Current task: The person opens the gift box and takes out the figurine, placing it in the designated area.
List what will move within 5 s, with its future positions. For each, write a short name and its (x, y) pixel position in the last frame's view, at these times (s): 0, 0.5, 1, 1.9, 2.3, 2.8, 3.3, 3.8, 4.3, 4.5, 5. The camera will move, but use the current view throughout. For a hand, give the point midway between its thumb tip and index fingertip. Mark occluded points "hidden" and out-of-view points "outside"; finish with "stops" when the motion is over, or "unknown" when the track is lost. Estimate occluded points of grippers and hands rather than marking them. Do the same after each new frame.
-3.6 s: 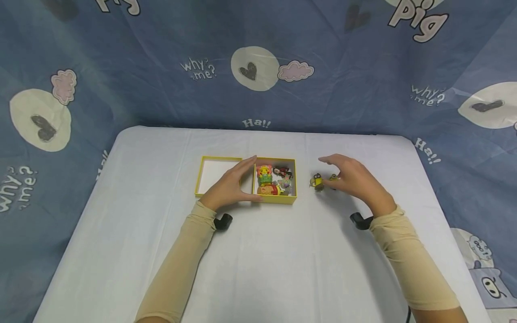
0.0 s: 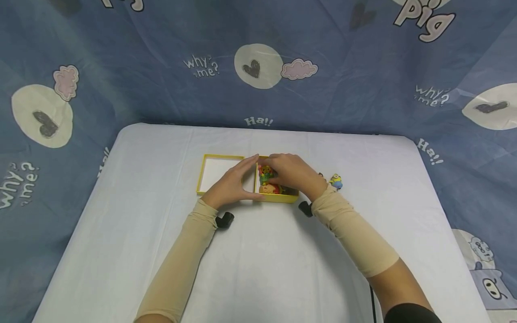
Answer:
green, yellow and pink figurine: (267, 173) (267, 173) (265, 173) (265, 174) (265, 173) (265, 173) (265, 172) (267, 170) (273, 169) (275, 169) (282, 169)
right hand: (255, 173) (255, 174) (256, 178) (255, 178) (256, 178) (256, 177) (256, 175) (257, 174) (264, 174) (266, 174) (272, 175)

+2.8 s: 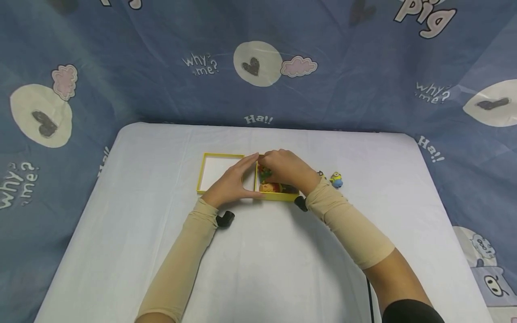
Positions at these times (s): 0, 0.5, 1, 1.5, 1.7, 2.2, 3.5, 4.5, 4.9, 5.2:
green, yellow and pink figurine: (265, 171) (265, 170) (267, 169) (273, 168) (275, 168) (282, 168) (300, 172) (313, 185) (317, 192) (318, 195)
right hand: (256, 176) (256, 174) (256, 173) (264, 173) (266, 173) (271, 173) (293, 176) (304, 191) (307, 197) (309, 201)

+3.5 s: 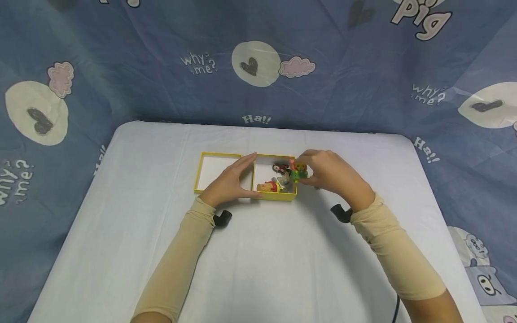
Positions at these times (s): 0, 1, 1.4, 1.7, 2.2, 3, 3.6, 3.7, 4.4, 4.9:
green, yellow and pink figurine: (298, 171) (311, 186) (314, 192) (316, 195) (318, 198) stops
right hand: (290, 175) (301, 191) (304, 196) (306, 200) (309, 202) stops

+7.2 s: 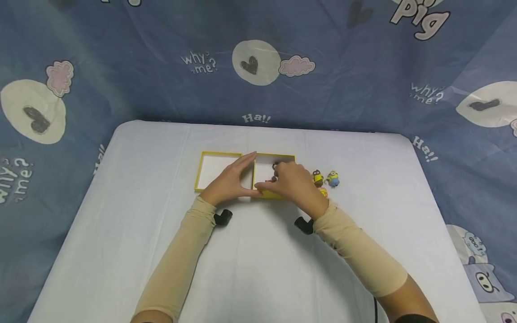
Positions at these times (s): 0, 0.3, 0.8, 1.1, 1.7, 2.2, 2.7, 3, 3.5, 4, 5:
red and orange cone-shaped figurine: hidden hidden hidden hidden (269, 180) (271, 181) (280, 182) (290, 187) (302, 197) (313, 212) (321, 229)
right hand: (259, 188) (258, 189) (259, 188) (259, 188) (260, 185) (260, 184) (270, 184) (280, 190) (295, 201) (306, 216) (313, 232)

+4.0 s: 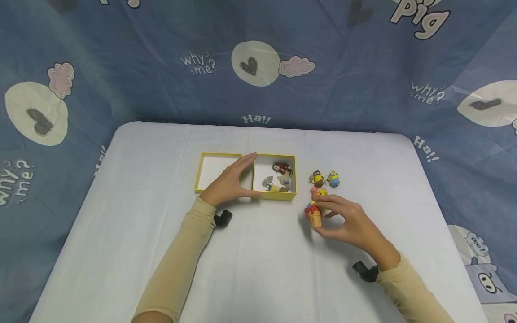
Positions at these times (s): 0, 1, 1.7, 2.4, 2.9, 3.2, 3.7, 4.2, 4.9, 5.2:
red and orange cone-shaped figurine: (313, 214) (322, 230) stops
right hand: (306, 217) (314, 233) (315, 233) (315, 233) (316, 234) (320, 229) (319, 210) (303, 189) (280, 176) (276, 174)

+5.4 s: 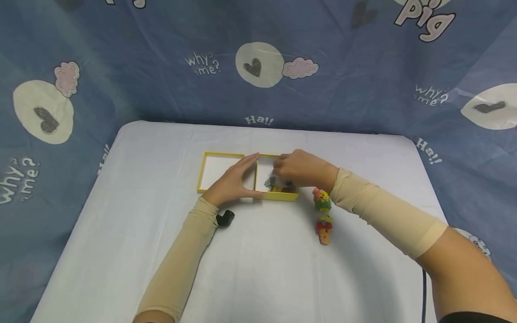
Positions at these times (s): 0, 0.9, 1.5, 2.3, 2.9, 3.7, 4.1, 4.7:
dark-haired figurine in dark red: hidden hidden hidden hidden hidden (294, 167) (312, 170) (336, 180)
right hand: (276, 176) (273, 177) (274, 175) (275, 176) (273, 172) (281, 173) (298, 175) (320, 185)

